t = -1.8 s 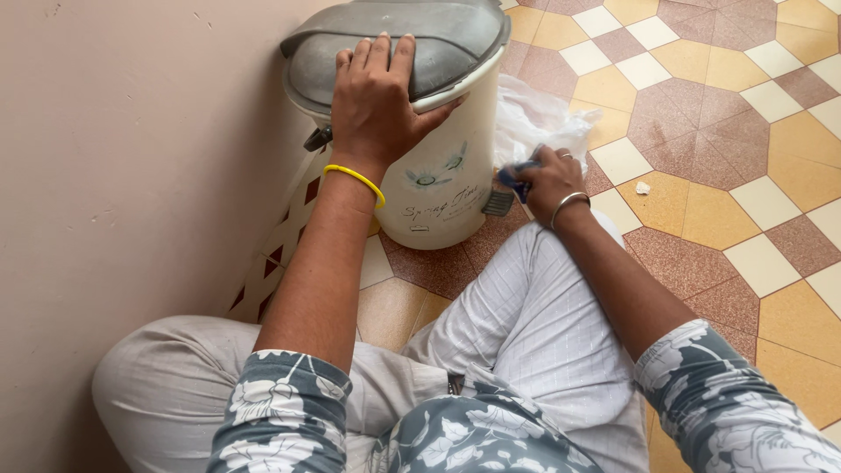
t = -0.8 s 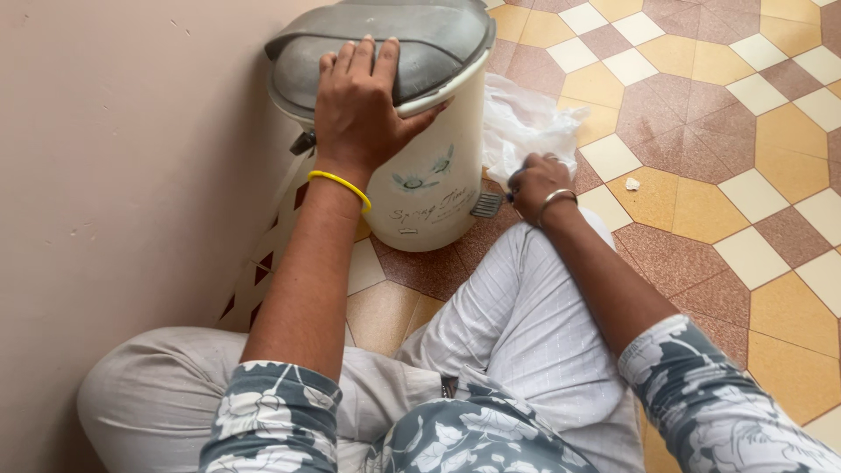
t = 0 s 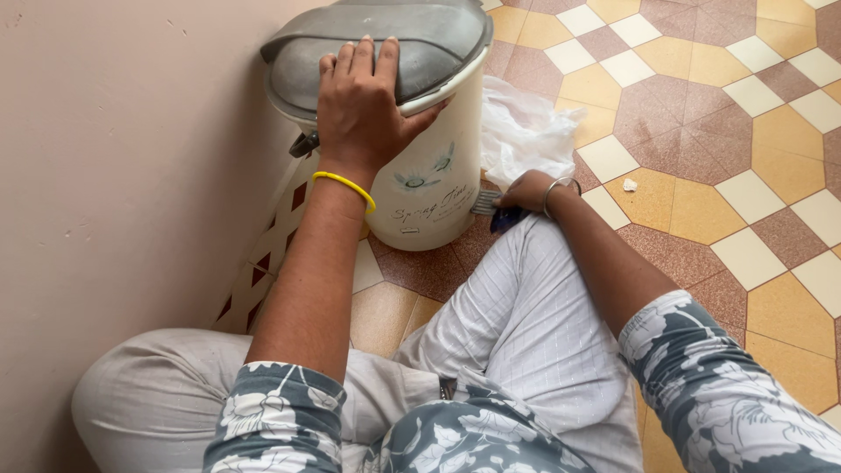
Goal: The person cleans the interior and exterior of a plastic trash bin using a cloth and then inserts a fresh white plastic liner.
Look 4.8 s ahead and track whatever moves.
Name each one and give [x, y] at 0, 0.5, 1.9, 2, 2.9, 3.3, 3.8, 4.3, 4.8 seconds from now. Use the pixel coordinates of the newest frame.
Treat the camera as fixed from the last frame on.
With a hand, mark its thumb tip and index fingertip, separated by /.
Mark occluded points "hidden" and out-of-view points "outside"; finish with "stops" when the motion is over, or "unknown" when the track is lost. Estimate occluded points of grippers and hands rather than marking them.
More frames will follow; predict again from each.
cream plastic pedal bin: [413, 155] [412, 155] [414, 167] [414, 167] [409, 163] [405, 163] [399, 175] [389, 173] [397, 161]
grey bin lid: [377, 53] [376, 55] [389, 75] [391, 77] [392, 81] [389, 82] [385, 86] [378, 89] [388, 82]
dark blue patterned cloth: [507, 217] [509, 214] [482, 217] [503, 200] [482, 219] [475, 218] [498, 168] [437, 213] [418, 216]
left hand: [457, 104]/[385, 42] [458, 104]/[386, 41] [461, 149]/[402, 79] [458, 154]/[403, 82] [447, 171]/[402, 95] [447, 172]/[402, 96] [439, 174]/[399, 95] [419, 172]/[393, 103] [417, 168]/[394, 100]
right hand: [496, 202]/[509, 204] [497, 203]/[518, 203] [494, 225]/[492, 213] [496, 218]/[496, 204] [501, 215]/[499, 218] [504, 218]/[494, 218] [521, 136]/[513, 126] [439, 218]/[446, 193] [426, 235]/[437, 194]

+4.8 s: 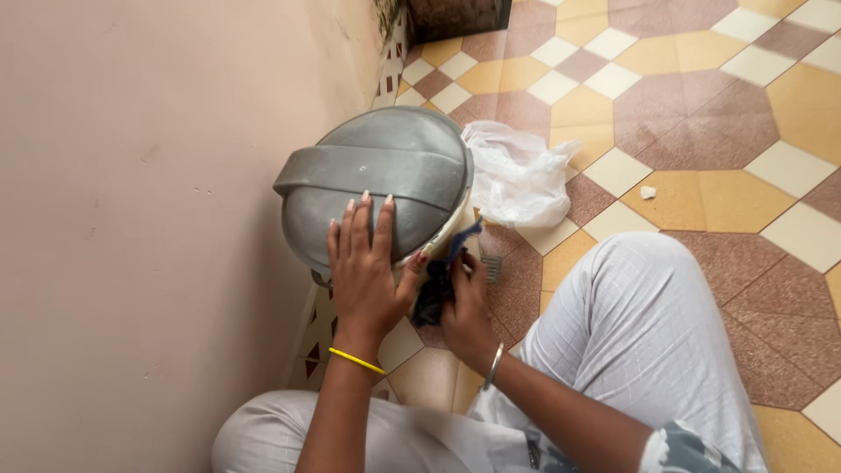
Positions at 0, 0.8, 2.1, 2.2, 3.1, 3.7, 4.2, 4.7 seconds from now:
cream plastic pedal bin: [401, 250] [408, 233] [415, 216] [411, 217] [395, 245] [398, 242] [400, 245] [408, 244]
dark blue patterned cloth: [439, 282] [469, 277] [476, 212] [479, 219] [465, 271] [505, 182] [481, 293] [496, 334]
left hand: [421, 250]/[385, 201] [421, 246]/[383, 197] [422, 199]/[392, 160] [423, 197]/[393, 158] [425, 205]/[394, 164] [428, 205]/[400, 163] [429, 206]/[402, 164] [430, 218]/[410, 171]
right hand: [451, 298]/[450, 258] [462, 291]/[460, 255] [469, 169]/[454, 166] [468, 178]/[454, 194] [464, 263]/[462, 245] [485, 200]/[476, 190] [487, 294]/[487, 288] [538, 207]/[552, 201]

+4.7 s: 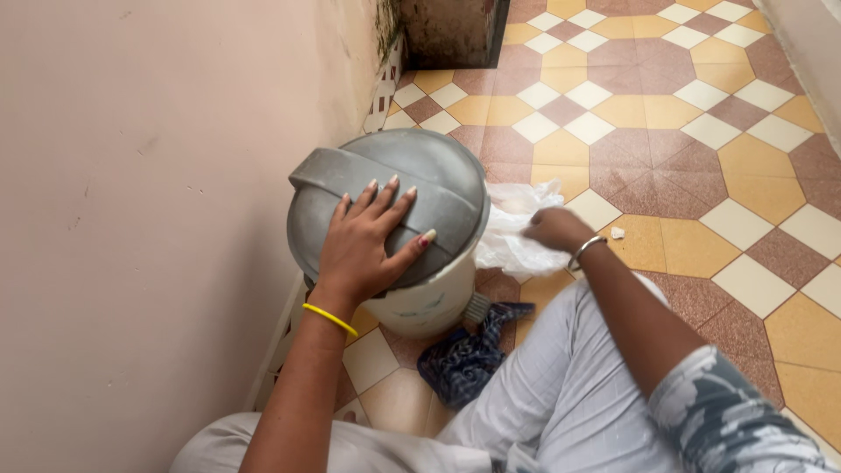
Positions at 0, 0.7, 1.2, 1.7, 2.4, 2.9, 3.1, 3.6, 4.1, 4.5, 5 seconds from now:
cream plastic pedal bin: [407, 263] [427, 225] [418, 230] [412, 252] [418, 262] stops
grey bin lid: [388, 210] [455, 121] [421, 143] [384, 180] [344, 148] [235, 58] [193, 70] [170, 77] [172, 61] [202, 69] [226, 92]
white plastic liner bag: [519, 230] [525, 206] [531, 194] [518, 157] [532, 158] [522, 25] [443, 33] [378, 221] [356, 223] [357, 221] [373, 218]
left hand: [427, 239]/[411, 190] [436, 233]/[424, 188] [472, 282]/[436, 205] [345, 248]/[289, 239] [355, 244]/[298, 201] [235, 143]/[248, 188] [189, 146]/[222, 209] [152, 149]/[195, 224] [176, 157]/[149, 166] [298, 195]/[278, 145] [287, 251]/[323, 197]
right hand: [522, 236]/[535, 230] [530, 226]/[545, 206] [569, 203]/[561, 180] [492, 144]/[490, 153] [470, 99]/[474, 102] outside outside [413, 149]/[405, 135] [409, 170]/[400, 142] [397, 181]/[399, 130] [447, 184]/[436, 146]

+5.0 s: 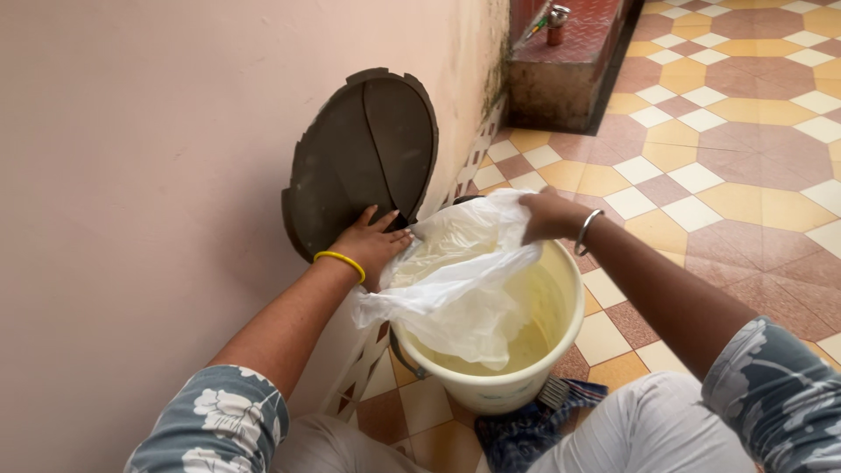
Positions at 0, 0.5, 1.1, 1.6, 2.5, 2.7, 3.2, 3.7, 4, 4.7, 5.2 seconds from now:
grey bin lid: [363, 167] [363, 167] [363, 167] [363, 167] [363, 167] [363, 167] [363, 167] [363, 167] [363, 167] [408, 193] [418, 181]
white plastic liner bag: [457, 273] [472, 283] [483, 281] [480, 286] [479, 297] [479, 298] [477, 302] [484, 288] [488, 289] [487, 289] [497, 282]
left hand: [371, 281]/[410, 238] [377, 273]/[420, 236] [393, 290]/[415, 238] [395, 296]/[410, 239] [392, 316]/[415, 256] [393, 316]/[418, 256] [399, 330]/[421, 255] [401, 343]/[415, 254] [403, 346]/[412, 254] [433, 278]/[404, 205] [419, 318]/[430, 258]
right hand: [525, 245]/[520, 206] [554, 272]/[554, 273] [578, 288]/[569, 260] [586, 352]/[580, 298] [526, 420]/[507, 387] [490, 416]/[470, 384] [499, 438]/[492, 423] [545, 335]/[555, 299] [579, 301]/[587, 273] [571, 228]/[579, 219] [588, 240]/[584, 232]

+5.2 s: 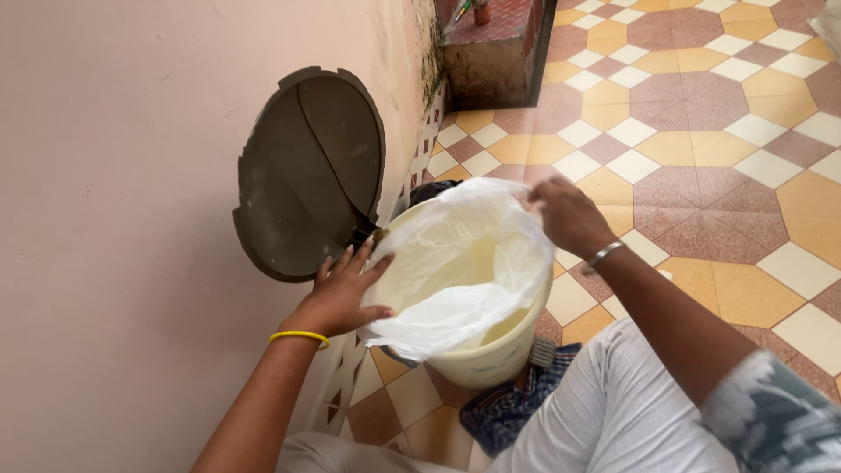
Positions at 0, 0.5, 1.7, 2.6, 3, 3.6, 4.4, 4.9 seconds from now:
grey bin lid: [311, 175] [311, 175] [311, 175] [340, 184] [394, 226] [342, 163] [353, 175] [374, 195]
white plastic liner bag: [460, 268] [456, 270] [450, 272] [446, 290] [455, 293] [451, 277] [460, 276] [468, 277]
left hand: [391, 320]/[390, 258] [399, 324]/[370, 244] [379, 291]/[362, 259] [383, 221]/[361, 259] [394, 228]/[383, 240] [394, 268]/[387, 277] [440, 271]/[443, 201] [458, 226]/[446, 198]
right hand: [539, 211]/[533, 204] [488, 202]/[504, 211] [508, 229]/[498, 217] [518, 379]/[496, 378] [500, 322]/[495, 293] [507, 300]/[512, 233] [487, 266]/[520, 207] [459, 350]/[444, 314]

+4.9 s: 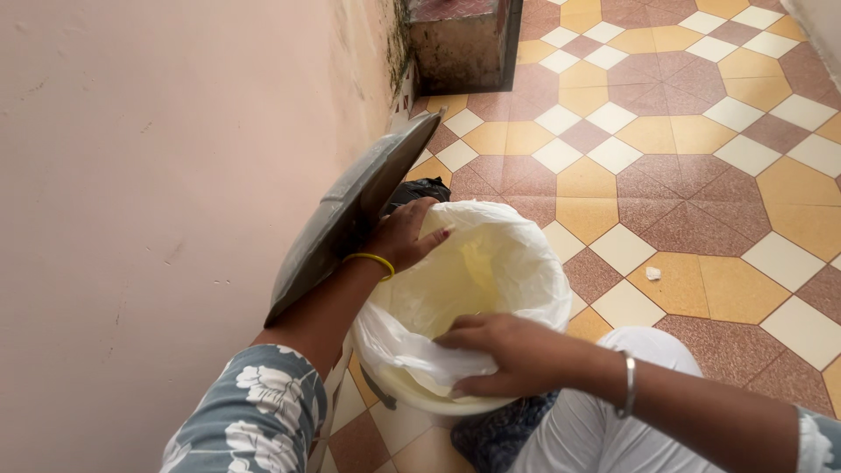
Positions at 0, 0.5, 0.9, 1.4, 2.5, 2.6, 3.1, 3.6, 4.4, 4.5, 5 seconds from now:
grey bin lid: [352, 214] [395, 241] [357, 215] [352, 193] [350, 196] [346, 197] [312, 173] [327, 173] stops
white plastic liner bag: [463, 296] [472, 296] [462, 300] [466, 296] [457, 300] [458, 300] [461, 294] [461, 289] [464, 318] stops
left hand: [447, 233]/[431, 200] [452, 207]/[439, 198] [440, 230]/[433, 200] [372, 335]/[410, 257] [357, 347]/[384, 252] [363, 348]/[384, 251] [361, 330]/[375, 261] [358, 321]/[367, 256] [359, 326]/[361, 270] [362, 326]/[360, 268] [367, 318]/[364, 262]
right hand: [460, 392]/[440, 345] [417, 417]/[397, 390] [450, 438]/[427, 410] [423, 437]/[404, 406] [508, 424]/[482, 408] [509, 426]/[483, 407] [507, 425]/[490, 406] [538, 283]/[546, 249] [447, 223]/[435, 189] [438, 230]/[422, 190] [434, 226]/[416, 208]

